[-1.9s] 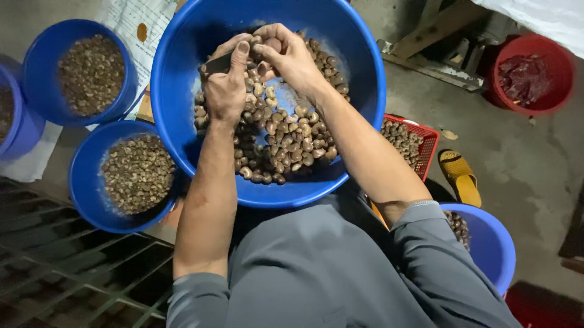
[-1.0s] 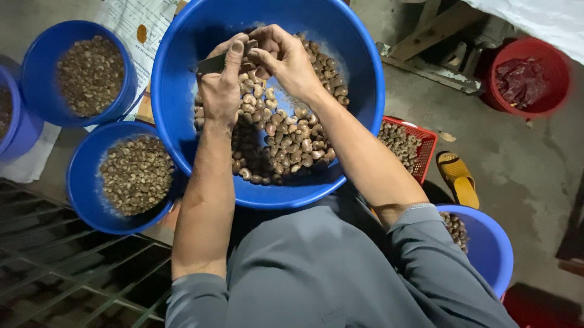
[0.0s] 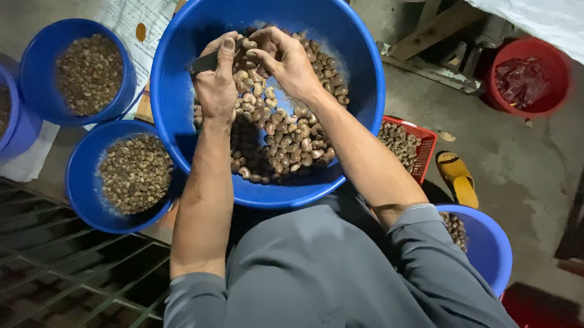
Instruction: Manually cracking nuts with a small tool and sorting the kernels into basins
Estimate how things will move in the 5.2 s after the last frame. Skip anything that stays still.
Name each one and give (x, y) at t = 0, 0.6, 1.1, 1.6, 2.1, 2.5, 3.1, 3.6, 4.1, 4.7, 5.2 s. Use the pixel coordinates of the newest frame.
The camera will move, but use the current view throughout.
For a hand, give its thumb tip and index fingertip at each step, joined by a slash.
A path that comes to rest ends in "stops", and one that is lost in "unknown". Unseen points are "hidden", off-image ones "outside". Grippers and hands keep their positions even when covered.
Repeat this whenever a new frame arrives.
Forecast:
handful of cashew nuts: (250, 47) (252, 49) (249, 51) (253, 51) (250, 50) (280, 53) (451, 215) hidden hidden hidden hidden
left hand: (228, 41)/(236, 36) (232, 42)/(240, 37) (230, 41)/(236, 34) (236, 44)/(241, 35) (232, 43)/(240, 34) (229, 42)/(235, 33) (239, 41)/(244, 34) (236, 41)/(242, 36) (217, 39)/(224, 30) (227, 41)/(231, 35) (239, 42)/(247, 36)
right hand: (250, 50)/(251, 43) (249, 50)/(254, 50) (251, 47)/(246, 53) (253, 44)/(249, 50) (252, 42)/(249, 50) (281, 50)/(276, 56) (462, 209)/(453, 209) (481, 200)/(480, 196) (273, 77)/(275, 72) (261, 52)/(254, 40) (260, 43)/(256, 34)

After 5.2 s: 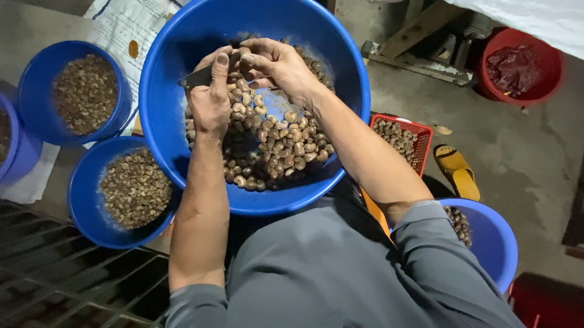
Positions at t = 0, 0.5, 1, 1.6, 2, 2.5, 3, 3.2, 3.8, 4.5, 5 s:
handful of cashew nuts: (247, 59) (247, 62) (246, 59) (246, 60) (246, 61) (247, 63) (251, 60) (251, 61) (247, 64) (249, 60) (292, 62)
left hand: (222, 57)/(230, 50) (226, 55)/(236, 49) (227, 58)/(234, 49) (228, 58)/(237, 51) (223, 57)/(235, 51) (234, 61)/(241, 54) (237, 61)/(245, 55) (232, 60)/(239, 55) (236, 62)/(241, 54) (236, 62)/(242, 54) (221, 60)/(227, 53)
right hand: (244, 56)/(240, 46) (243, 60)/(238, 47) (239, 66)/(238, 48) (237, 69)/(249, 58) (237, 70)/(241, 54) (240, 73)/(254, 61) (243, 70)/(261, 60) (241, 69)/(260, 62) (239, 74)/(255, 64) (242, 69)/(255, 61) (282, 72)/(292, 49)

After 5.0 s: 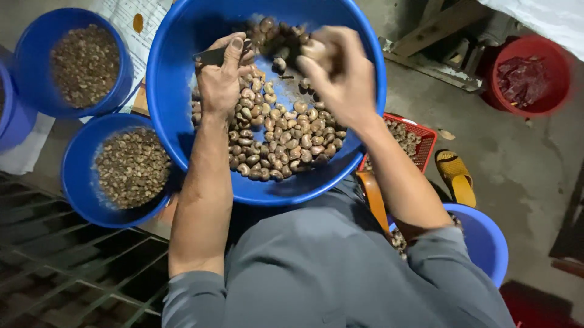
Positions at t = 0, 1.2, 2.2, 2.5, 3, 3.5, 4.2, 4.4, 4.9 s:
small dark knife: (214, 56) (185, 52) (192, 59) (193, 58) (202, 58) stops
handful of cashew nuts: hidden hidden hidden (240, 71) (244, 41) stops
left hand: (238, 41)/(243, 36) (203, 29)/(212, 25) (204, 40)/(210, 34) (206, 39)/(212, 32) (223, 39)/(234, 30) (225, 41)/(236, 32) (234, 44)/(241, 36) (232, 42)/(239, 33) (230, 40)/(235, 32)
right hand: (303, 60)/(316, 37) (370, 88)/(375, 70) (242, 105)/(227, 99) (240, 83)/(232, 64) (248, 36)/(238, 30) (238, 48)/(249, 40) (242, 49)/(256, 41) (242, 51)/(262, 47) (243, 48)/(248, 48)

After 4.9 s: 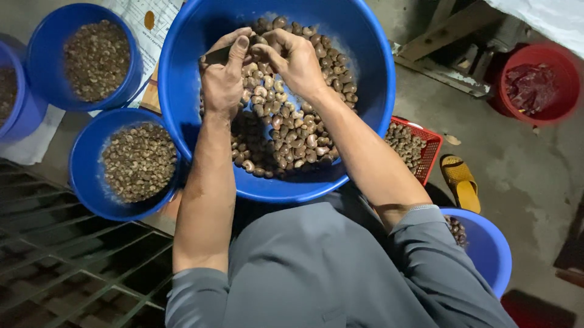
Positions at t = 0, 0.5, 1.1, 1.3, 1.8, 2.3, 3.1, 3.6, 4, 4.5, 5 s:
handful of cashew nuts: (260, 43) (259, 44) (260, 44) (260, 42) (259, 42) (291, 35) (437, 237) hidden hidden hidden hidden
left hand: (244, 38)/(249, 30) (248, 40)/(252, 32) (246, 40)/(251, 33) (245, 39)/(250, 32) (240, 38)/(247, 30) (233, 38)/(237, 32) (238, 40)/(245, 35) (239, 39)/(245, 31) (246, 43)/(252, 40) (249, 38)/(255, 34) (245, 34)/(255, 29)
right hand: (256, 47)/(261, 47) (259, 43)/(251, 26) (255, 46)/(255, 37) (255, 47)/(258, 37) (255, 46)/(276, 48) (282, 40)/(294, 29) (425, 237)/(433, 242) (430, 104)/(432, 102) (290, 58)/(279, 39) (265, 45)/(268, 47) (265, 43)/(260, 33)

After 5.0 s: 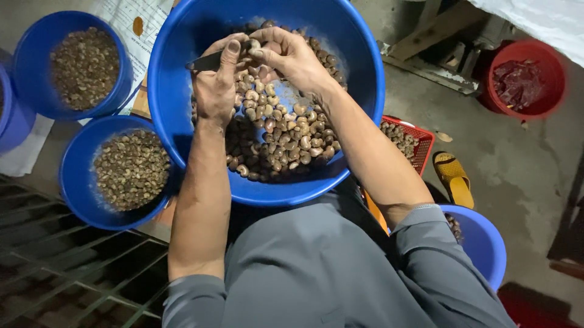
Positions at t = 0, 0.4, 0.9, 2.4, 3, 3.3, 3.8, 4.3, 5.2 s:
small dark knife: (210, 62) (213, 62) (214, 63) (214, 63) (212, 62) (210, 64) (217, 60) (220, 60) (227, 66)
handful of cashew nuts: (255, 48) (254, 51) (254, 53) (256, 51) (252, 51) (294, 47) (423, 218) hidden hidden
left hand: (234, 43)/(244, 38) (241, 45)/(248, 40) (242, 46)/(248, 43) (240, 46)/(247, 39) (236, 43)/(241, 38) (231, 47)/(236, 42) (236, 45)/(241, 42) (239, 46)/(244, 42) (246, 52)/(248, 47)
right hand: (255, 51)/(249, 41) (250, 57)/(250, 39) (249, 61)/(253, 43) (259, 45)/(251, 47) (255, 48)/(250, 49) (298, 56)/(299, 43) (416, 214)/(419, 223) (453, 126)/(459, 116) (287, 72)/(283, 54)

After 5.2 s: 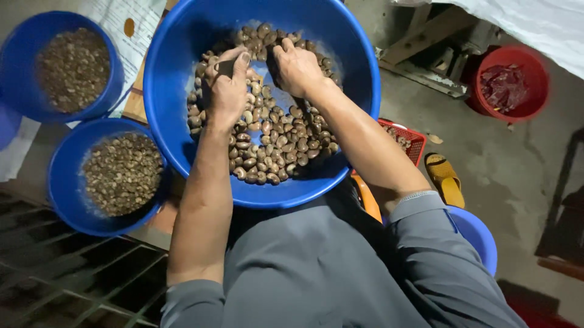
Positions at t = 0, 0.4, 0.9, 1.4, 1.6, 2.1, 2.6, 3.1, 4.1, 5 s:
small dark knife: (225, 68) (224, 68) (219, 64) (213, 62) stops
handful of cashew nuts: hidden (262, 55) (261, 54) (261, 50) (260, 50) (261, 48) (259, 48) (257, 50) (259, 50) (293, 54)
left hand: (245, 55)/(247, 49) (247, 50)/(249, 45) (250, 46)/(258, 36) (242, 45)/(250, 39) (241, 44)/(247, 39) (246, 45)/(255, 38) (240, 43)/(250, 38) (238, 44)/(244, 40) (244, 46)/(252, 40) (236, 46)/(240, 39)
right hand: (284, 75)/(281, 57) (254, 59)/(260, 60) (261, 50)/(251, 38) (258, 54)/(251, 35) (259, 55)/(252, 38) (265, 46)/(257, 36) (259, 52)/(254, 40) (257, 59)/(258, 44) (264, 45)/(263, 52) (294, 56)/(292, 49)

